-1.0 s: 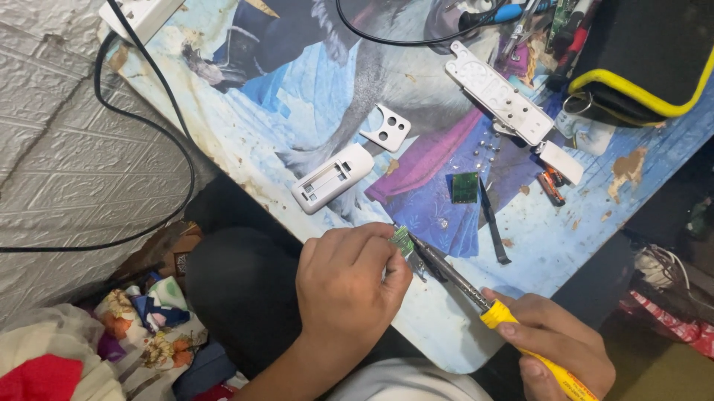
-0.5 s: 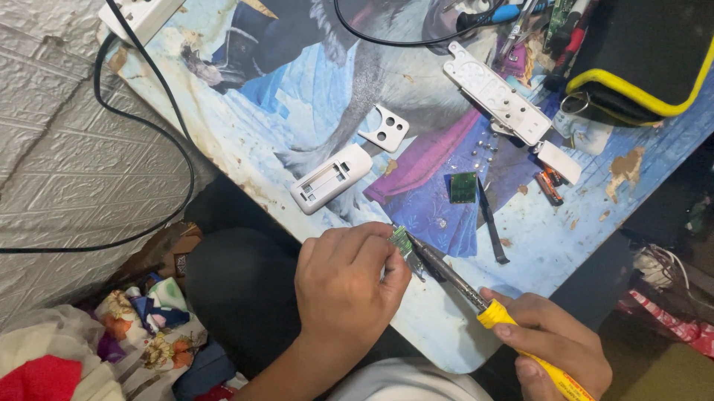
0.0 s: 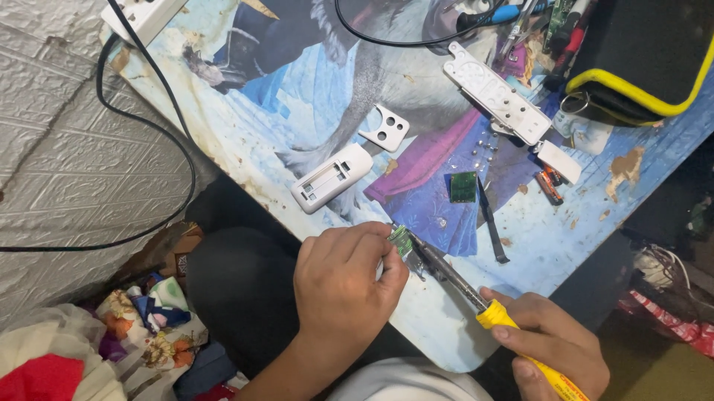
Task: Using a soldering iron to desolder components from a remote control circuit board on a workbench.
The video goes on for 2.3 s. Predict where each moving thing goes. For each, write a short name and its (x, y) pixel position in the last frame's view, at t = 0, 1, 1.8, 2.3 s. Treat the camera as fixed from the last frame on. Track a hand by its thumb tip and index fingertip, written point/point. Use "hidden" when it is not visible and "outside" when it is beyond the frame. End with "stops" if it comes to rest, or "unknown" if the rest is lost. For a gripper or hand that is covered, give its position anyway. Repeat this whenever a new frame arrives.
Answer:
yellow-handled soldering iron: (492, 314) (490, 315) (516, 291) (515, 294)
left hand: (384, 252)/(384, 262) (382, 252)/(382, 260) (311, 139)/(304, 139) (407, 276)/(379, 236)
right hand: (524, 352)/(493, 327) (523, 357)/(492, 334) (538, 338)/(531, 308) (539, 343)/(531, 308)

